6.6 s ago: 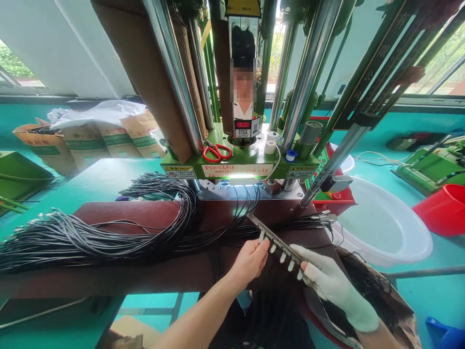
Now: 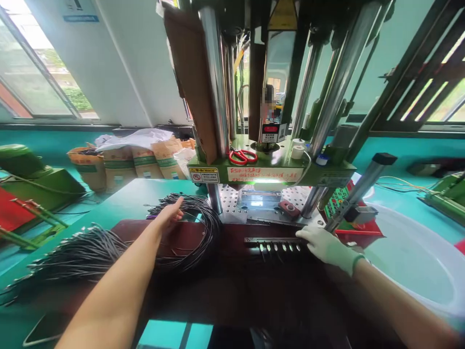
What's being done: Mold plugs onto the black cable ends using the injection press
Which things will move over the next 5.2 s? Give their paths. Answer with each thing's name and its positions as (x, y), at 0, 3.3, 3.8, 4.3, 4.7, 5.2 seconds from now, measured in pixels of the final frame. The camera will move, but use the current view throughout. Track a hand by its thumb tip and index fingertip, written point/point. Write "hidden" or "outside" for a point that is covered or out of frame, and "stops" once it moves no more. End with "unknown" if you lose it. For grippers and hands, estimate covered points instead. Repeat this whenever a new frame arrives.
small bunch of black cables: (280, 264) (269, 223) stops
left hand: (185, 195)/(183, 208) (253, 196)/(252, 194) (248, 197)/(248, 196) (252, 197)/(257, 197) (259, 193)/(262, 192) unknown
right hand: (310, 240)/(297, 236) (276, 194)/(278, 193) (272, 195)/(274, 195) (265, 196)/(266, 194) (265, 195)/(267, 193) (262, 197)/(262, 194)

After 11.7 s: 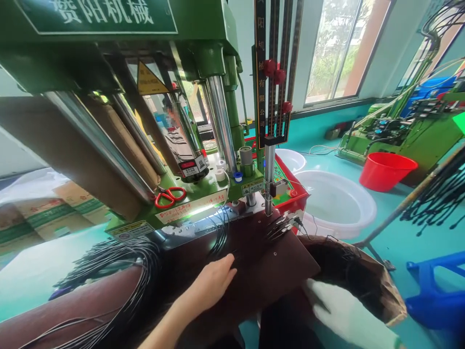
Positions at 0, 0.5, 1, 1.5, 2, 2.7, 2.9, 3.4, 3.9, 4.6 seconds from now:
small bunch of black cables: (251, 248) (254, 259) (273, 278) (277, 279) (282, 278) (238, 268) (234, 270) (252, 266) (261, 265) (250, 256)
left hand: (233, 269)/(232, 275) (238, 296)/(232, 304) unknown
right hand: (315, 305)/(302, 286) (274, 245)/(262, 232) (262, 282)/(252, 285) (268, 234)/(254, 236) (270, 253)/(255, 238) (247, 219)/(240, 214) (248, 227)/(241, 221) (270, 251)/(273, 261) (275, 251)/(266, 246) (275, 252)/(268, 242)

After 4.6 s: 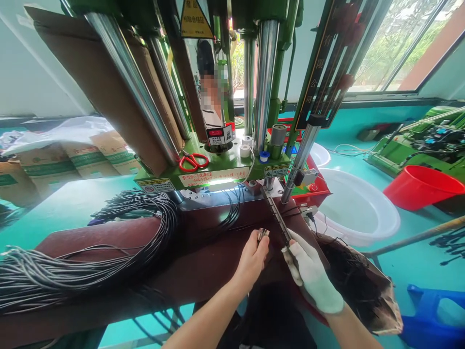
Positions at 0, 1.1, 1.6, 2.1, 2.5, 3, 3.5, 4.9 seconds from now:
slotted metal fixture bar: (280, 222) (274, 222) (274, 226) (272, 227) (271, 228) (266, 231) (267, 229) (262, 231)
small bunch of black cables: (262, 238) (259, 235) (259, 237) (251, 234) (253, 237) (249, 238) (256, 253) (257, 261)
left hand: (271, 235)/(270, 243) (268, 230)/(264, 241) (275, 236)/(268, 247) (260, 227)/(259, 239) (265, 231)/(260, 241) (262, 232)/(259, 241) unknown
right hand: (290, 240)/(283, 229) (289, 240)/(281, 230) (288, 242)/(279, 232) (286, 242)/(279, 232) (286, 243)/(278, 233) (282, 248)/(274, 236) (283, 243)/(277, 235) (281, 248)/(273, 236)

